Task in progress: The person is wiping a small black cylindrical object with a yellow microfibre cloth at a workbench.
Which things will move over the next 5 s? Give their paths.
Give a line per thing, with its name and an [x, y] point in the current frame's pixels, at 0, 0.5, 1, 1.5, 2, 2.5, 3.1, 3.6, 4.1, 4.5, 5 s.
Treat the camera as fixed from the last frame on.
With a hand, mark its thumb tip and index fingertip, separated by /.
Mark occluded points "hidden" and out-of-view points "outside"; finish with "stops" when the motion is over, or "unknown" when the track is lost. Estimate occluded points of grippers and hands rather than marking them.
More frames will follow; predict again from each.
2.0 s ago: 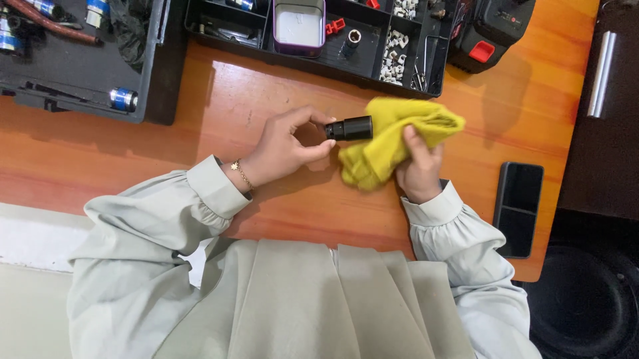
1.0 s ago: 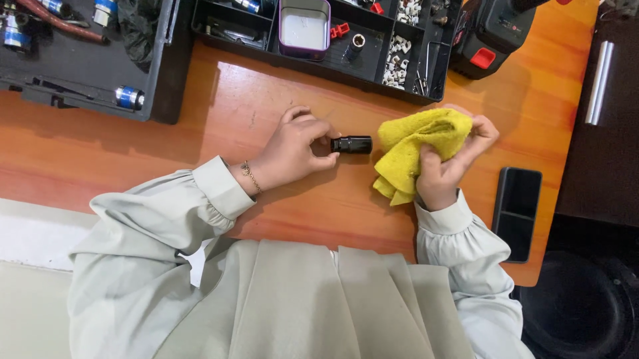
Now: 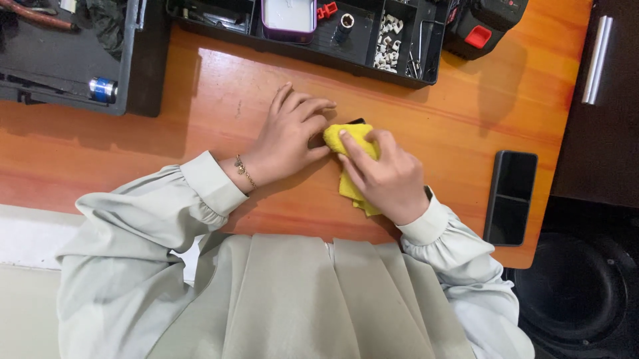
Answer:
small black cylinder: [353, 123] [338, 135] [333, 135] [333, 134] [339, 132] [336, 131] [334, 134] [334, 139] [331, 135] stops
yellow microfibre cloth: [359, 166] [373, 156] [365, 160] [376, 158] [382, 157] [382, 156] [379, 158] [370, 164] [367, 158] [370, 152] [373, 150]
right hand: [353, 155]/[345, 133] [364, 139]/[364, 119] [356, 144]/[356, 122] [349, 146]/[352, 122] [359, 139]/[364, 116] [351, 149]/[353, 119] [343, 155]/[348, 125] [351, 161]/[336, 127] [343, 154]/[336, 126] [343, 151]/[341, 120] [344, 154]/[342, 121]

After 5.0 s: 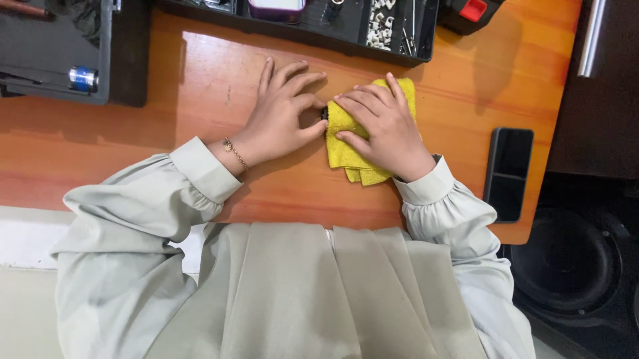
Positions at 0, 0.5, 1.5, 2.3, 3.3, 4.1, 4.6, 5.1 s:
yellow microfibre cloth: [369, 130] [374, 128] [371, 133] [369, 140] [382, 139] [373, 140] [375, 138] [369, 141]
right hand: [339, 135]/[337, 100] [338, 135]/[342, 95] [337, 137]/[339, 101] [336, 138]/[340, 105] [353, 139]/[355, 107] [340, 140]/[345, 109] [348, 127]/[356, 110] [335, 141]/[335, 104]

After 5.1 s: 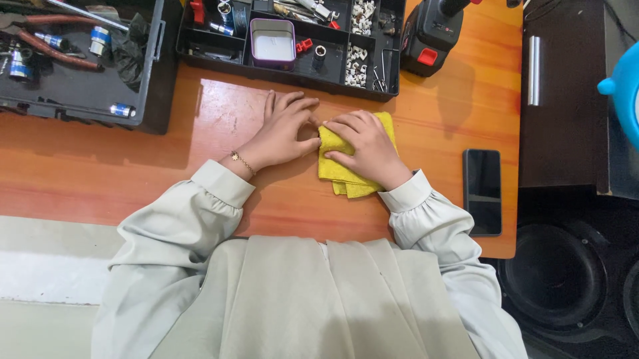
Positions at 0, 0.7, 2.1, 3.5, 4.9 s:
right hand: [328, 157]/[325, 125] [329, 150]/[335, 131] stops

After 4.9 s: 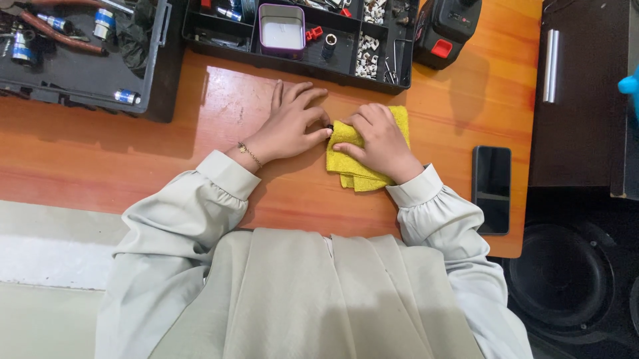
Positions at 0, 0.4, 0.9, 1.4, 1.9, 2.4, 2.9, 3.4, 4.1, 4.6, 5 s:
left hand: [327, 135]/[323, 125] [326, 137]/[323, 127] [326, 138]/[325, 125] [326, 135]/[323, 125] [323, 134]/[319, 116] [324, 140]/[320, 129] [322, 139]/[315, 132] [321, 138]/[315, 129] [318, 139]/[309, 127] stops

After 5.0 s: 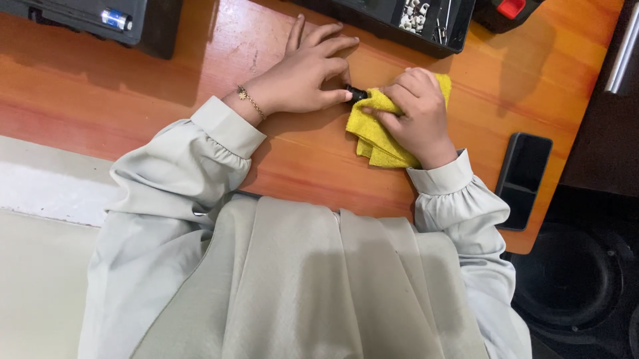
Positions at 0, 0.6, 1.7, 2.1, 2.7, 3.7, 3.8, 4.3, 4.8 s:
small black cylinder: [357, 96] [353, 94] [338, 95] [309, 85] [312, 85] [312, 82] [312, 80] stops
yellow microfibre cloth: [395, 120] [393, 119] [379, 121] [354, 111] stops
left hand: [347, 99]/[338, 84] [347, 100]/[339, 84] [329, 101]/[322, 87] [298, 91]/[296, 77] stops
right hand: [363, 114]/[378, 92] [353, 119]/[368, 85] [342, 118]/[355, 85] [314, 109]/[322, 78] [316, 106]/[321, 79] [312, 101]/[321, 79] [312, 103]/[322, 78] [312, 105]/[321, 71] [313, 107]/[314, 70]

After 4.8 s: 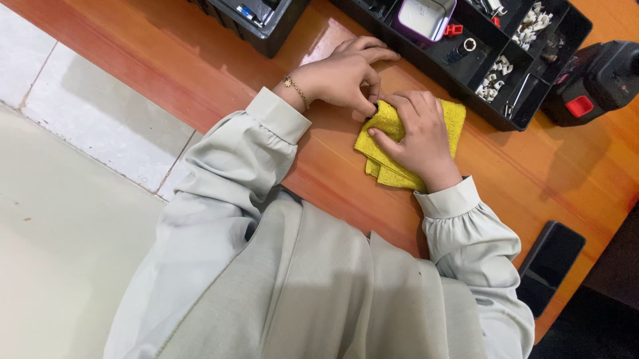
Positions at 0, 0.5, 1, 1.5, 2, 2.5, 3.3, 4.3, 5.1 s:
small black cylinder: [375, 107] [376, 108] [377, 107] [378, 108] [378, 109] [379, 112] [382, 119] [395, 122] [409, 124]
yellow microfibre cloth: [408, 142] [409, 142] [409, 143] [410, 142] [411, 142] [413, 145] [419, 150] [427, 153] [442, 153]
left hand: [364, 113]/[364, 103] [365, 113]/[364, 104] [367, 114]/[363, 104] [368, 114]/[363, 104] [367, 114]/[363, 106] [367, 115]/[366, 106] [370, 117]/[364, 105] [386, 122]/[387, 107] [412, 130]/[404, 114]
right hand: [372, 131]/[385, 100] [374, 130]/[388, 104] [374, 129]/[389, 104] [375, 128]/[389, 104] [376, 130]/[390, 104] [377, 132]/[392, 107] [385, 138]/[405, 119] [394, 141]/[416, 124] [406, 133]/[427, 120]

